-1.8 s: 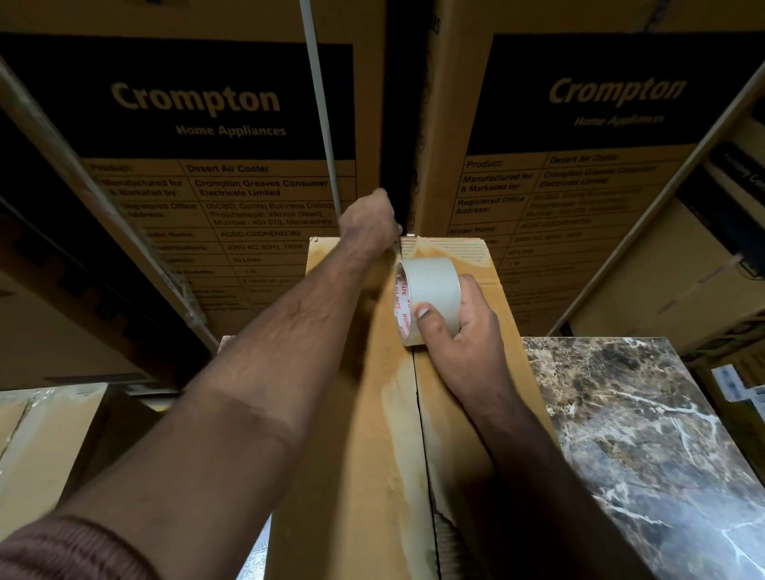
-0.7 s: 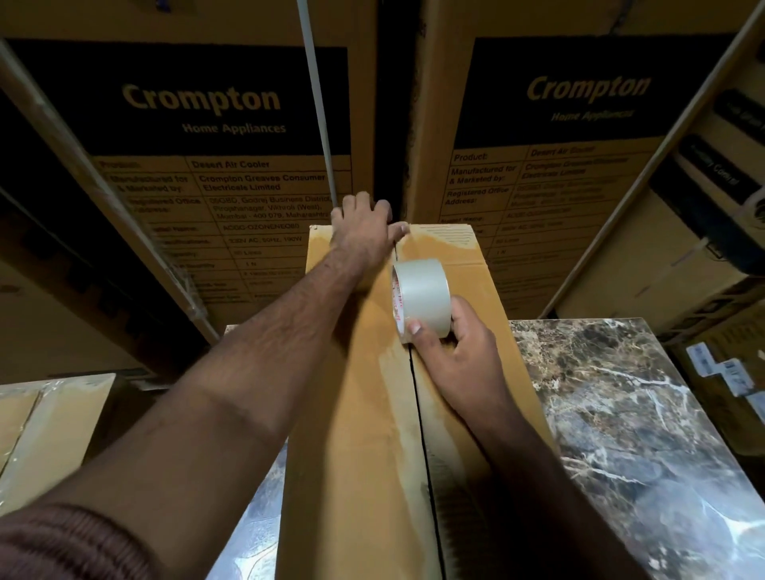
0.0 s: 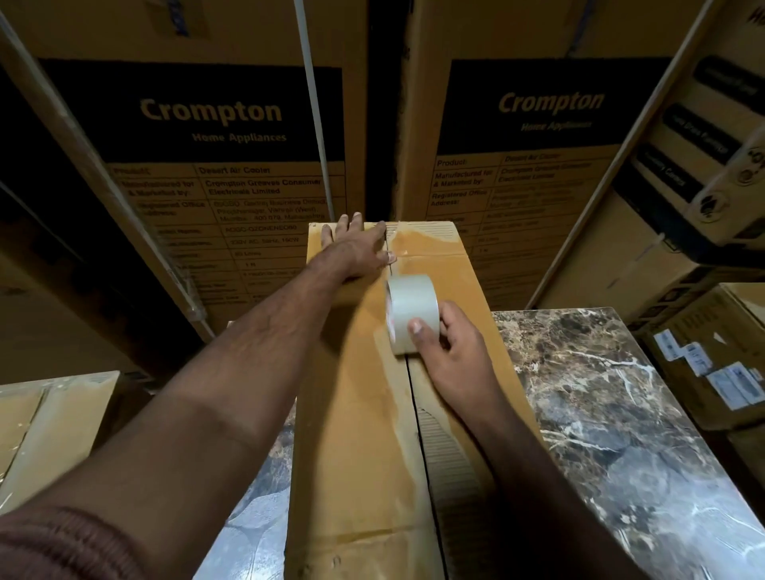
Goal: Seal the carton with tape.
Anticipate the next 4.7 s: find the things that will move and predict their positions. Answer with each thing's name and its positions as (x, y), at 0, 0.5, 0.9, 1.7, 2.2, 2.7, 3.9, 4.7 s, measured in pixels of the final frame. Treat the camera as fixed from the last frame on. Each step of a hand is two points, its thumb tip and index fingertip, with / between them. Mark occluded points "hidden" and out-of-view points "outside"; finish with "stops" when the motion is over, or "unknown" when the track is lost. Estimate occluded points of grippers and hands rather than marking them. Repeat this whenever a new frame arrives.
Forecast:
roll of clear packing tape: (412, 313) (411, 318) (428, 375) (428, 377) (421, 365) (431, 382) (457, 502) outside
left hand: (390, 257)/(381, 219) (385, 297)/(385, 249) (407, 285)/(395, 261) (413, 255)/(405, 251) (406, 316)/(396, 271) (410, 321)/(390, 275) (400, 418)/(391, 349) (429, 406)/(385, 349)
right hand: (413, 320)/(413, 317) (404, 347)/(408, 333) (428, 384)/(425, 376) (429, 389)/(420, 374) (411, 386)/(414, 367) (428, 396)/(437, 387) (436, 550)/(448, 504) outside

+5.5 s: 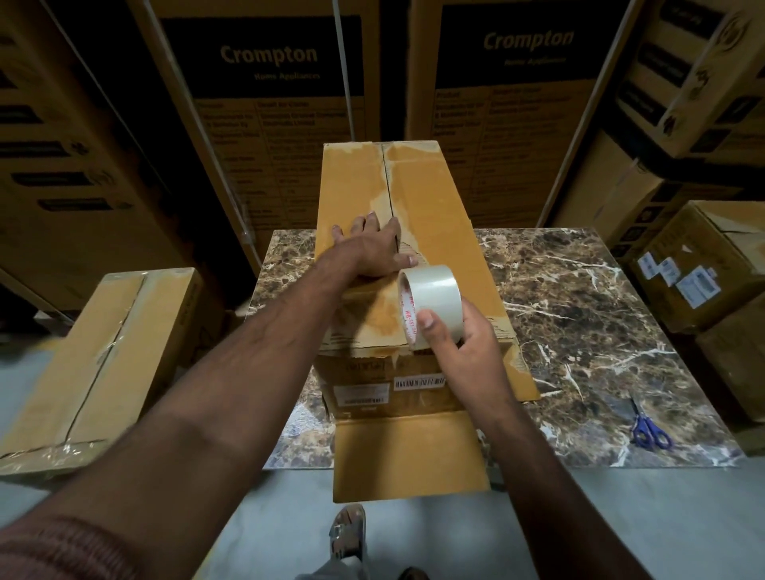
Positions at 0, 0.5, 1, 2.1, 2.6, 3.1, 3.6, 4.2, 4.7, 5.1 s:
roll of clear packing tape: (432, 306) (423, 304) (427, 382) (416, 419) (416, 411) (407, 408) (402, 397) stops
left hand: (414, 260)/(392, 222) (394, 288)/(393, 235) (418, 290)/(404, 251) (442, 346)/(436, 297) (427, 362)/(424, 283) (426, 356)/(421, 287) (413, 357)/(424, 284) (406, 359)/(389, 295) (403, 338)/(400, 297) (542, 413)/(543, 395)
right hand: (423, 308)/(423, 300) (410, 326)/(418, 313) (411, 390)/(419, 377) (411, 408)/(415, 397) (410, 403)/(415, 395) (405, 381)/(406, 391) (440, 358)/(455, 362) (411, 352)/(433, 304) (420, 356)/(423, 300) (518, 415)/(532, 372)

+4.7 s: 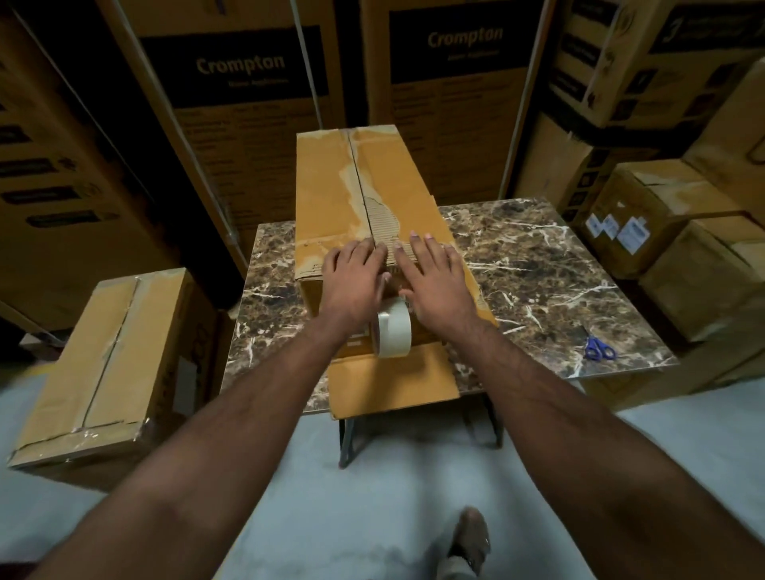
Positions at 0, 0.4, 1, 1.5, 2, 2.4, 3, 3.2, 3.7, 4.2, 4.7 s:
roll of clear packing tape: (392, 328) (392, 328) (392, 328) (392, 328) (405, 314) (392, 331) (392, 334) stops
blue-handled scissors: (595, 346) (595, 346) (596, 337) (564, 315) (498, 300) (467, 302) (450, 296) (445, 299) (434, 298) stops
left hand: (389, 272)/(383, 241) (506, 318)/(508, 309) (562, 355)/(558, 354) (550, 314)/(537, 319) (425, 297)/(428, 314) (391, 296)/(380, 302) (386, 304)/(378, 303) (386, 307)/(378, 304) (388, 308)/(377, 302) (380, 308)/(379, 302) (376, 303)/(377, 302)
right hand: (405, 290)/(403, 242) (492, 333)/(499, 298) (597, 354)/(584, 332) (551, 330)/(530, 320) (473, 311)/(456, 299) (460, 316)/(452, 311) (456, 306)/(443, 307) (449, 309)/(437, 311) (437, 306)/(424, 309) stops

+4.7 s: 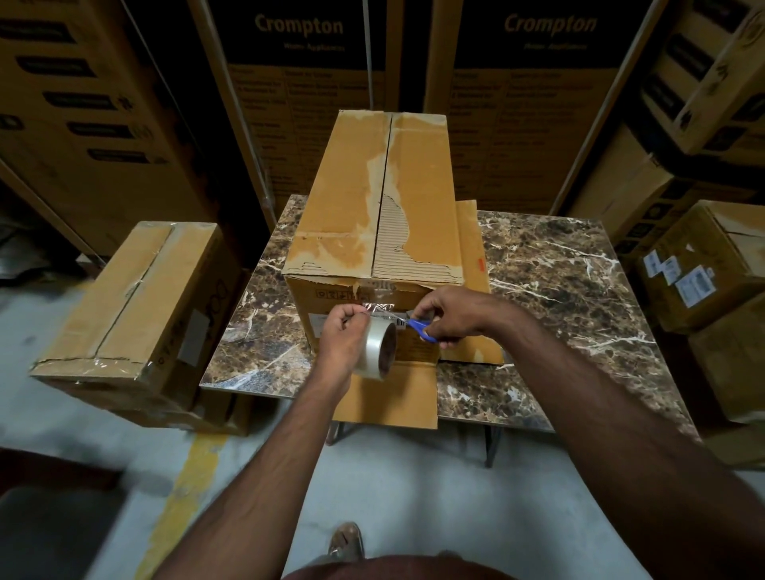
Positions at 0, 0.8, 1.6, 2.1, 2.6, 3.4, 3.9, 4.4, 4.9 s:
roll of clear packing tape: (377, 348) (373, 369) (495, 390) (524, 393) (548, 375) (434, 214) (287, 172) (292, 184) (300, 207)
blue-handled scissors: (415, 324) (401, 339) (499, 337) (521, 342) (544, 321) (430, 229) (326, 199) (327, 208) (332, 218)
long brown carton with torn top: (380, 238) (380, 238) (380, 238) (380, 238) (380, 238) (380, 238) (380, 238) (380, 238) (406, 243)
left hand: (363, 312)/(366, 311) (368, 339)/(371, 340) (478, 352)/(483, 352) (496, 346)/(498, 346) (499, 325)/(512, 328) (440, 190)/(433, 196) (321, 203)/(324, 189) (327, 209)/(328, 208) (337, 210)/(347, 215)
right hand: (427, 332)/(412, 323) (398, 362)/(396, 338) (485, 357)/(495, 336) (513, 360)/(515, 336) (542, 335)/(543, 304) (428, 242)/(434, 220) (363, 280)/(379, 249) (389, 304)/(364, 256) (381, 274)/(393, 257)

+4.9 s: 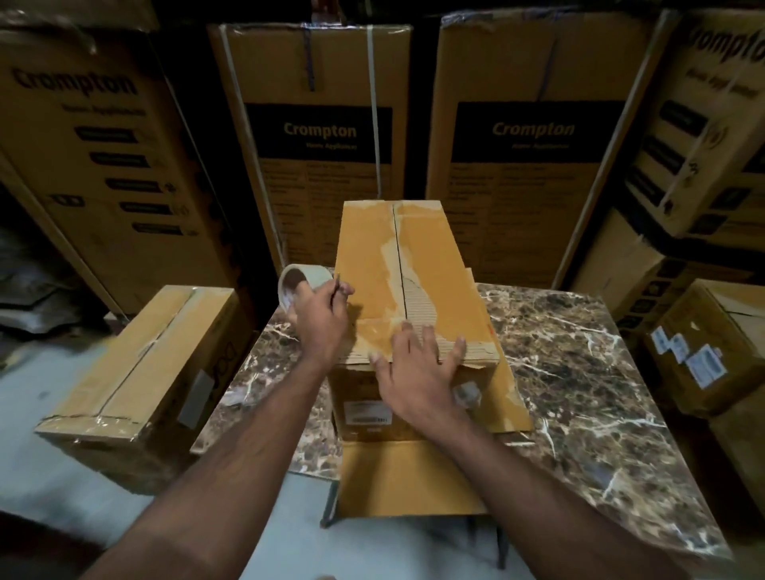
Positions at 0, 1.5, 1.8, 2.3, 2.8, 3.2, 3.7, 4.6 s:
roll of clear packing tape: (304, 287) (452, 301) (471, 286) (475, 293) (478, 291) (507, 289) (560, 287) (585, 272)
blue-handled scissors: (335, 294) (478, 314) (468, 283) (478, 280) (522, 270) (537, 290) (598, 279) (628, 256)
long brown carton with torn top: (406, 317) (397, 339) (391, 321) (375, 318) stops
left hand: (340, 287)/(350, 291) (474, 322)/(471, 319) (476, 287)/(485, 300) (472, 258)/(494, 272) (479, 261)/(496, 261) (498, 266)/(493, 245) (551, 256)/(550, 259) (555, 215)/(549, 224)
right hand: (377, 349)/(391, 332) (526, 352)/(516, 336) (522, 320)/(515, 301) (480, 299)/(497, 262) (513, 285)/(521, 269) (500, 299)/(523, 288) (563, 283)/(583, 279) (591, 261)/(615, 257)

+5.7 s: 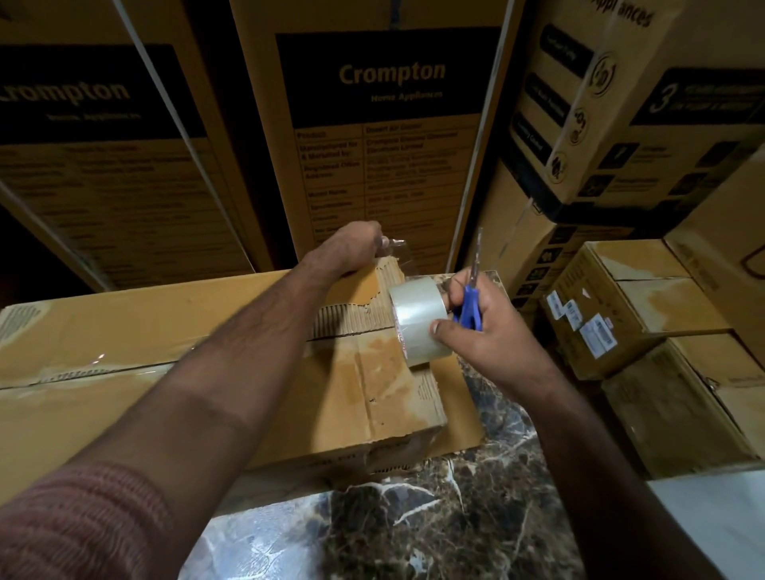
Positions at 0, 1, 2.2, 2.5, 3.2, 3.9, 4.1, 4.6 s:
roll of clear packing tape: (421, 319) (427, 319) (443, 381) (453, 386) (467, 438) (467, 554) (462, 550) (442, 519)
blue-handled scissors: (471, 299) (474, 296) (496, 355) (500, 352) (517, 401) (520, 511) (510, 518) (480, 494)
left hand: (387, 241)/(379, 250) (387, 240)/(380, 251) (405, 289)/(391, 266) (408, 295)/(396, 265) (407, 329)/(395, 286) (417, 352)/(410, 324) (430, 368)/(411, 326) (448, 441)/(428, 351)
right hand: (431, 326)/(454, 307) (438, 323)/(457, 305) (444, 377)/(476, 365) (455, 374)/(484, 366) (474, 411)/(503, 414) (471, 514)/(501, 532) (468, 518)/(496, 539) (449, 508)/(457, 495)

